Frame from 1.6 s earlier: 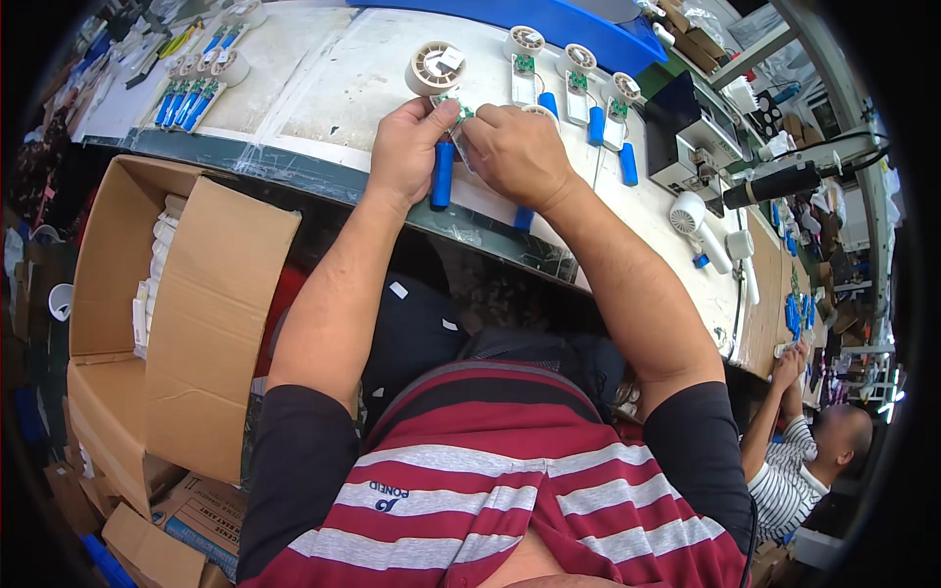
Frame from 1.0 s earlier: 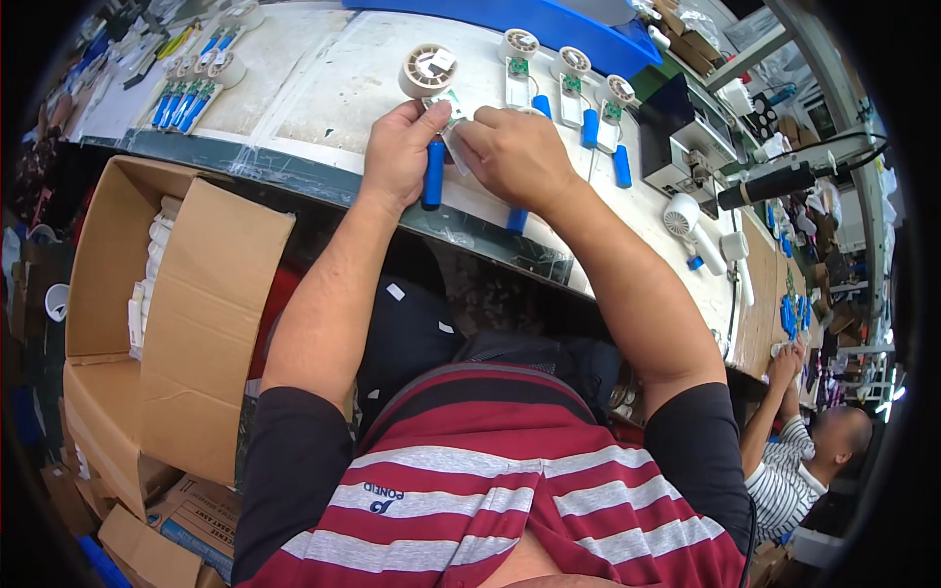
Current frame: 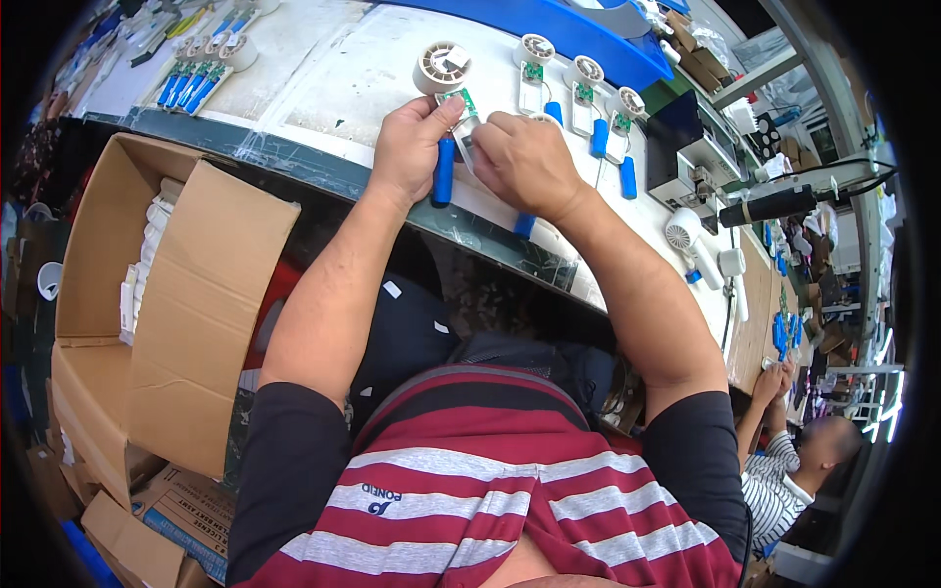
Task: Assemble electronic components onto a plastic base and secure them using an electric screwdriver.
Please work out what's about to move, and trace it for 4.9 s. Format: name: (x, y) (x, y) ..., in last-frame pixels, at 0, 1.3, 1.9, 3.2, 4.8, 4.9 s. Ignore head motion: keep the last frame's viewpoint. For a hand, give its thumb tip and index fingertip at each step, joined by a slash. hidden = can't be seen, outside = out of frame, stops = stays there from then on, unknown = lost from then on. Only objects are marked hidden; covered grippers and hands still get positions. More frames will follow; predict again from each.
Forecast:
white fan assembly with circuit board and blue battery: (460, 106) (449, 116) (459, 191) (546, 185) (349, 56) (308, 43)
left hand: (453, 99)/(462, 106) (446, 117)/(443, 95) (421, 153)/(478, 137) (551, 209)/(568, 155) (389, 78)/(363, 71) (343, 61)/(306, 58)
right hand: (480, 148)/(482, 146) (484, 218)/(474, 180) (516, 305)/(518, 280) (560, 253)/(572, 230) (572, 264)/(573, 249) (576, 266)/(577, 255)

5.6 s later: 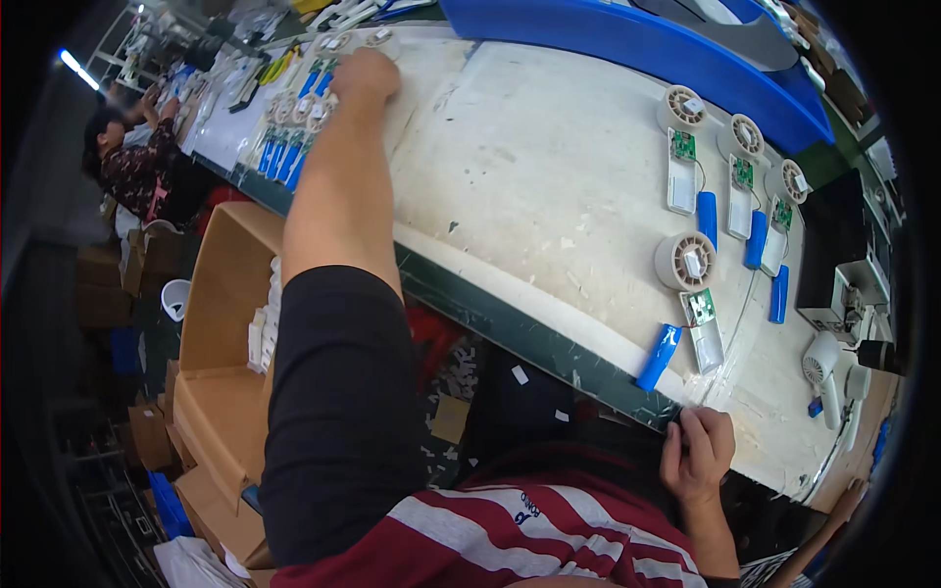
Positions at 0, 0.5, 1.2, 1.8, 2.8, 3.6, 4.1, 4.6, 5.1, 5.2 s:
white fan assembly with circuit board and blue battery: (698, 304) (698, 304) (700, 270) (679, 266) (671, 275) (693, 306) (699, 318) (687, 304) (702, 330) (704, 337)
left hand: (381, 71)/(370, 69) (499, 96)/(473, 89) (677, 265)/(675, 284) (676, 262)/(675, 269) (628, 193)/(666, 202) (633, 209)/(670, 211) (649, 219)/(678, 222) (634, 209)/(675, 214) stops
right hand: (676, 428)/(684, 413) (676, 419)/(686, 405) (724, 311)/(729, 274) (688, 275)/(692, 264) (679, 305)/(678, 290) (656, 311)/(651, 301) (653, 296)/(656, 292) (646, 385)/(651, 382) (689, 332)/(694, 318) (682, 330)/(695, 316)

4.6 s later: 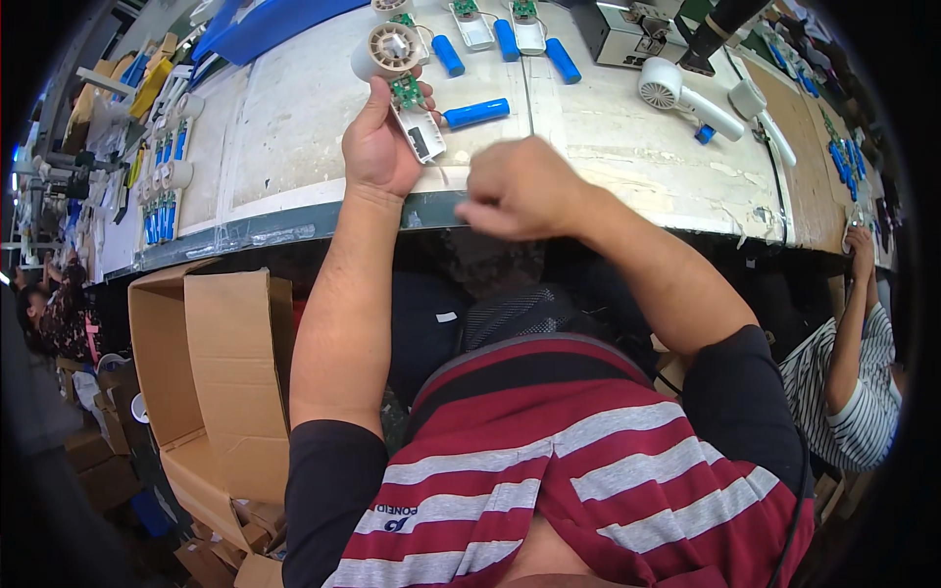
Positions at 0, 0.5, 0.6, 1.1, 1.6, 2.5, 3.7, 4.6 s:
white fan assembly with circuit board and blue battery: (406, 93) (406, 87) (400, 86) (400, 84) (385, 88) (381, 92) (201, 118) (197, 117)
white fan assembly with circuit board and blue battery: (400, 18) (400, 18) (400, 18) (400, 18) (400, 18) (400, 18) (400, 18) (381, 68)
left hand: (371, 82)/(415, 67) (361, 80)/(410, 61) (358, 78)/(404, 59) (361, 79)/(407, 58) (355, 81)/(403, 70) (364, 79)/(411, 75) (211, 133)/(207, 134) (395, 53)/(395, 53)
right hand: (479, 200)/(483, 196) (495, 141)/(494, 129) (483, 141)/(486, 123) (448, 128)/(455, 112) (440, 138)/(435, 126) (433, 141)/(432, 136) (488, 145)/(482, 135) (481, 139)/(478, 131)

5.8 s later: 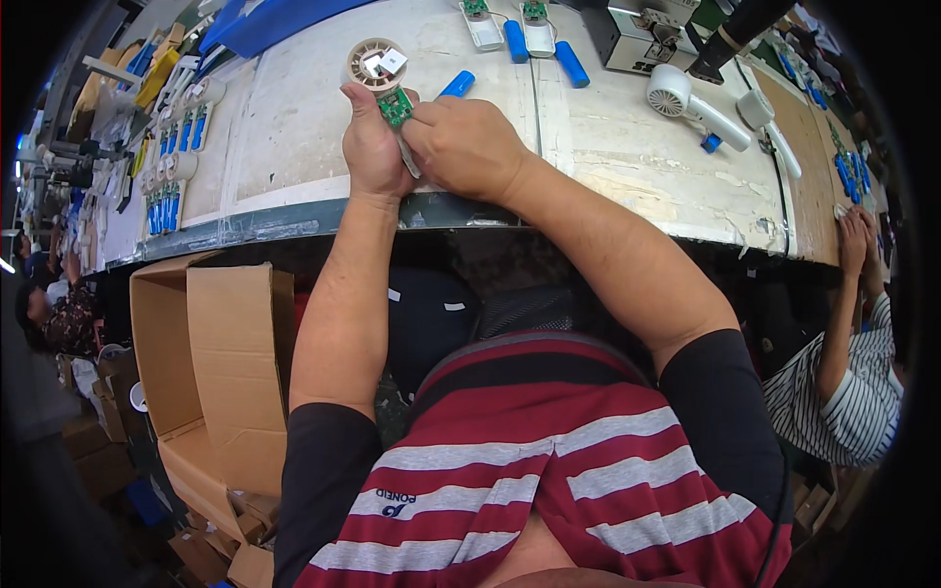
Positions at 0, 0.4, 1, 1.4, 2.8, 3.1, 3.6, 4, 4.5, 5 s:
white fan assembly with circuit board and blue battery: (394, 106) (388, 104) (387, 104) (384, 103) (380, 101) (377, 98) (376, 99) (378, 100) (378, 100) (326, 81)
left hand: (332, 93)/(397, 78) (328, 89)/(392, 77) (343, 85)/(391, 74) (336, 88)/(394, 76) (340, 93)/(384, 74) (402, 100)/(399, 84) (390, 92)/(398, 90) (394, 94)/(402, 92) (401, 96)/(405, 92) (351, 91)/(345, 78)
right hand: (417, 141)/(423, 135) (452, 208)/(457, 193) (480, 133)/(471, 116) (441, 162)/(432, 134) (411, 150)/(413, 127) (427, 154)/(426, 133) (438, 145)/(435, 141) (436, 145)/(429, 139) (432, 150)/(424, 144) (448, 157)/(435, 144)

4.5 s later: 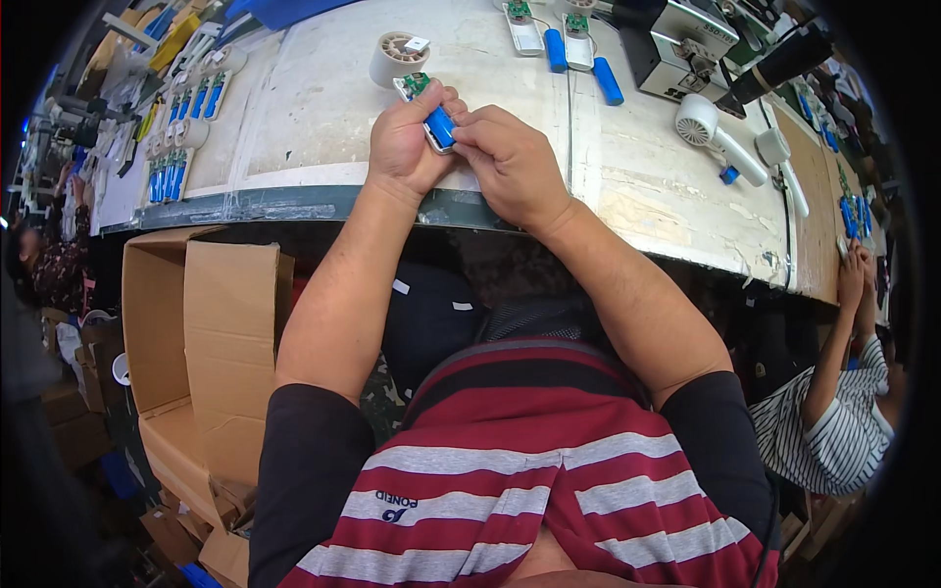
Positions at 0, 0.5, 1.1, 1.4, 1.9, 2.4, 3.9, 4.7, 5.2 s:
white fan assembly with circuit board and blue battery: (416, 88) (362, 62) (228, 87) (240, 72) (230, 79) stops
white fan assembly with circuit board and blue battery: (519, 12) (519, 12) (519, 12) (519, 12) (519, 12) (466, 17) (491, 78) (484, 73) (480, 74)
left hand: (435, 88)/(439, 85) (382, 76)/(376, 62) (237, 89)/(219, 90) (245, 74)/(223, 81) (400, 14)/(383, 22) (469, 11)/(469, 20) (415, 47)/(479, 57) (419, 41)/(482, 60) (410, 41)/(477, 58)
right hand: (462, 147)/(455, 141) (478, 156)/(467, 142) (464, 167)/(456, 159) (468, 166)/(461, 160) (470, 161)/(466, 157) (494, 135)/(495, 127) (477, 114)/(483, 114) (543, 126)/(540, 116) (493, 128)/(494, 117)

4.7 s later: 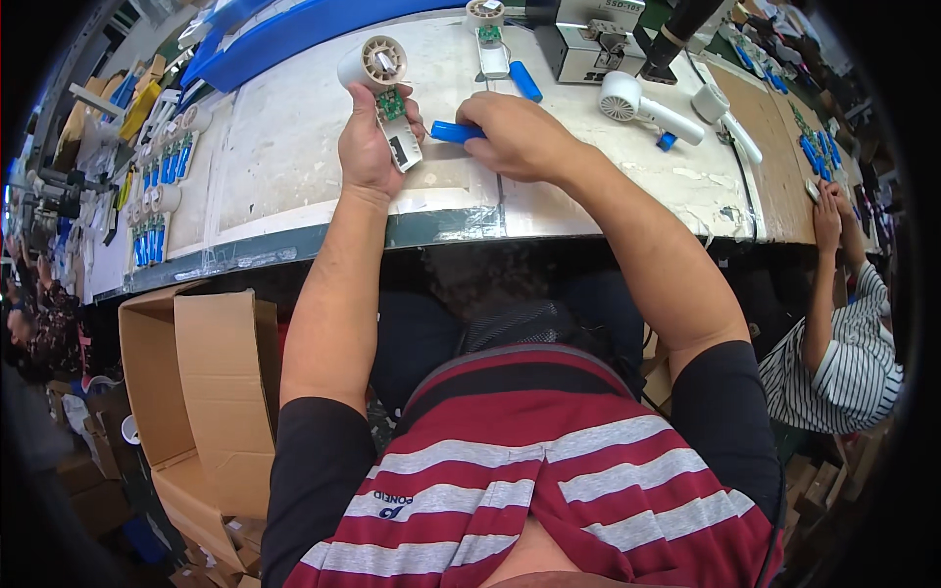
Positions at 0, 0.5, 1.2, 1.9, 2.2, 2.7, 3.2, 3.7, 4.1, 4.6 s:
white fan assembly with circuit board and blue battery: (390, 104) (383, 105) (387, 99) (385, 100) (378, 94) (354, 89) (175, 205) (171, 218) stops
left hand: (345, 85)/(406, 90) (338, 87)/(400, 89) (404, 98)/(410, 89) (399, 97)/(404, 91) (395, 96)/(400, 90) (370, 93)/(375, 81) (191, 210)/(175, 206) (181, 222)/(163, 223) (379, 132)/(369, 118) (449, 93)/(436, 82)
right hand: (472, 138)/(469, 130) (423, 150)/(424, 140) (411, 142)/(412, 134) (426, 146)/(422, 137) (420, 145)/(414, 138) (428, 159)/(413, 139) (423, 165)/(415, 157) (463, 107)/(461, 94) (485, 82)/(494, 80) (481, 71)/(487, 69)

